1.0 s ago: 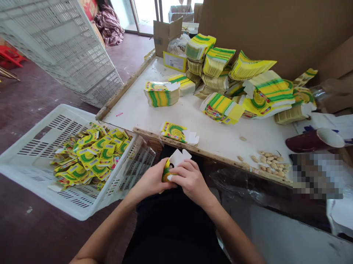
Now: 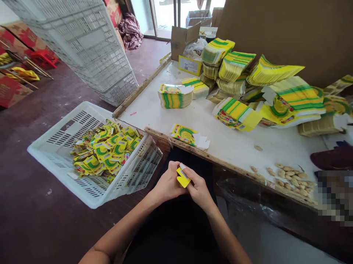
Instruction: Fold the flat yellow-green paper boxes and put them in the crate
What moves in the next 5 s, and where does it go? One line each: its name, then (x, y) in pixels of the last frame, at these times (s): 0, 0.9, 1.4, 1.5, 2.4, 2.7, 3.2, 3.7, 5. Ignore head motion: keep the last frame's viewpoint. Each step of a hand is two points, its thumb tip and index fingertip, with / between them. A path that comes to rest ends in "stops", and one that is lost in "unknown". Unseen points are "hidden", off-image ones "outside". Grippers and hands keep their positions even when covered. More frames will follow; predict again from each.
yellow-green paper box: (183, 177) (133, 140) hidden hidden hidden hidden hidden hidden hidden
yellow-green paper box: (188, 136) (188, 136) (186, 133) (187, 134) (183, 141) (183, 149) (190, 153) (188, 152) hidden
left hand: (184, 187)/(184, 170) (145, 152)/(133, 138) (175, 154)/(173, 145) (180, 152)/(181, 140) (173, 140)/(173, 131) (184, 163)/(184, 144) (188, 164)/(189, 148) (184, 160)/(184, 145) (179, 131)/(176, 122)
right hand: (185, 179)/(179, 165) (186, 152)/(188, 138) (192, 141)/(194, 129) (190, 146)/(194, 132) (197, 147)/(191, 149) (188, 150)/(185, 141) (193, 144)/(182, 140) (192, 153)/(188, 139) (202, 148)/(203, 137)

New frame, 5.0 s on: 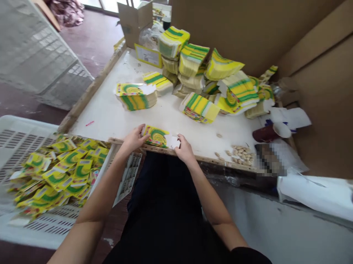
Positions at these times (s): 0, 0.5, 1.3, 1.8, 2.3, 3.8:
yellow-green paper box: (160, 137) (163, 130) stops
small stack of flat yellow-green boxes: (160, 139) (163, 133) stops
left hand: (149, 134)/(145, 124) (142, 134)/(137, 126) (167, 153)/(167, 153) (168, 155)/(164, 149) (174, 158)/(171, 152) (167, 148)/(168, 151)
right hand: (174, 145)/(174, 133) (210, 139)/(208, 132) (168, 154)/(169, 151) (166, 155)/(167, 150) (166, 157)/(167, 155) (167, 156)/(168, 156)

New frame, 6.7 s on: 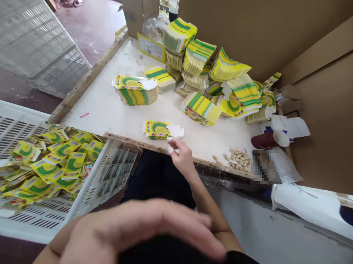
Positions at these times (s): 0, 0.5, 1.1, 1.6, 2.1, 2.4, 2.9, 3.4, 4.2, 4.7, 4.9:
yellow-green paper box: (162, 130) (156, 129) (140, 145) (157, 151) (163, 163) (159, 159) (158, 156) (141, 149) hidden hidden hidden
yellow-green paper box: hidden hidden (161, 129) (161, 129) (161, 129) (161, 129) (161, 129) (161, 129) (140, 148) (152, 148) (160, 153)
right hand: (168, 149)/(164, 142) (166, 139)/(166, 133) (145, 160)/(148, 149) (170, 150)/(163, 154) (162, 155)/(155, 146) (157, 164)/(154, 145) (162, 162)/(156, 154) (158, 154)/(161, 135) (145, 165)/(151, 145) (165, 151)/(161, 151) (169, 151)/(160, 154)

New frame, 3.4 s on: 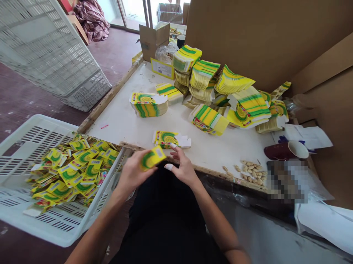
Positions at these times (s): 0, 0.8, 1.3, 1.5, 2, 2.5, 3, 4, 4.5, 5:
yellow-green paper box: (170, 138) (152, 156) (162, 157) (169, 161) (172, 169) (167, 162) (166, 160) hidden hidden hidden
yellow-green paper box: hidden (171, 139) (171, 139) (171, 139) (171, 139) (171, 139) (171, 139) (147, 160) (156, 160) (161, 167)
left hand: (150, 164)/(148, 151) (148, 151)/(157, 145) (157, 154)/(158, 151) (158, 172)/(160, 143) (171, 175)/(172, 160) (166, 169)/(163, 152) (166, 168)/(166, 152) (144, 160)/(150, 148) (147, 156)/(150, 155) (166, 182)/(163, 161)
right hand: (167, 162)/(170, 144) (155, 173)/(161, 154) (174, 160)/(170, 160) (177, 160)/(169, 163) (171, 160)/(163, 151) (169, 164)/(164, 151) (170, 166)/(166, 160) (145, 177)/(155, 150) (161, 165)/(159, 162) (166, 171)/(160, 166)

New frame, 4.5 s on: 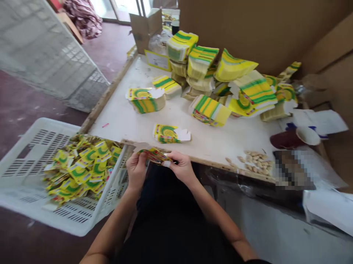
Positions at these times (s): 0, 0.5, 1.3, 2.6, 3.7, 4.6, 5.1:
yellow-green paper box: (155, 155) (161, 162) (168, 166) (98, 156) hidden hidden hidden
yellow-green paper box: (171, 133) (171, 133) (171, 133) (171, 133) (148, 156) (156, 163) (158, 171)
left hand: (146, 152)/(149, 151) (167, 177)/(163, 156) (171, 173)/(170, 156) (114, 164)/(100, 153) (126, 151)/(143, 145) (147, 162)/(154, 156) (146, 167)/(149, 159)
right hand: (161, 160)/(159, 157) (166, 166)/(159, 161) (170, 157)/(163, 147) (172, 146)/(168, 136) (153, 169)/(155, 160) (160, 173)/(161, 169) (166, 178)/(166, 177)

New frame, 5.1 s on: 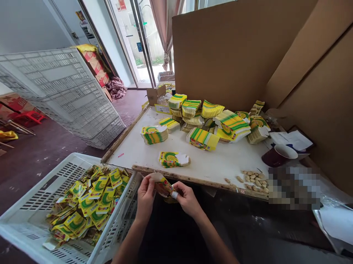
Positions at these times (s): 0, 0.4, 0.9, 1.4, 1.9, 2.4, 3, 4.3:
yellow-green paper box: (162, 186) (168, 193) (177, 188) (176, 190) (171, 192) (171, 182) (167, 179) hidden
yellow-green paper box: (173, 158) (173, 158) (173, 158) (173, 158) (173, 158) (173, 158) (173, 158) (156, 173)
left hand: (153, 178)/(155, 176) (170, 205)/(167, 176) (181, 202)/(176, 176) (179, 200)/(177, 185) (174, 197)/(172, 182) (171, 190)/(170, 176) (168, 186)/(166, 172) (145, 168)/(155, 162)
right hand: (170, 193)/(170, 194) (176, 198)/(167, 200) (183, 183)/(185, 169) (173, 182)/(169, 177) (174, 193)/(165, 179) (174, 186)/(169, 185) (169, 181)/(168, 168) (160, 183)/(162, 177)

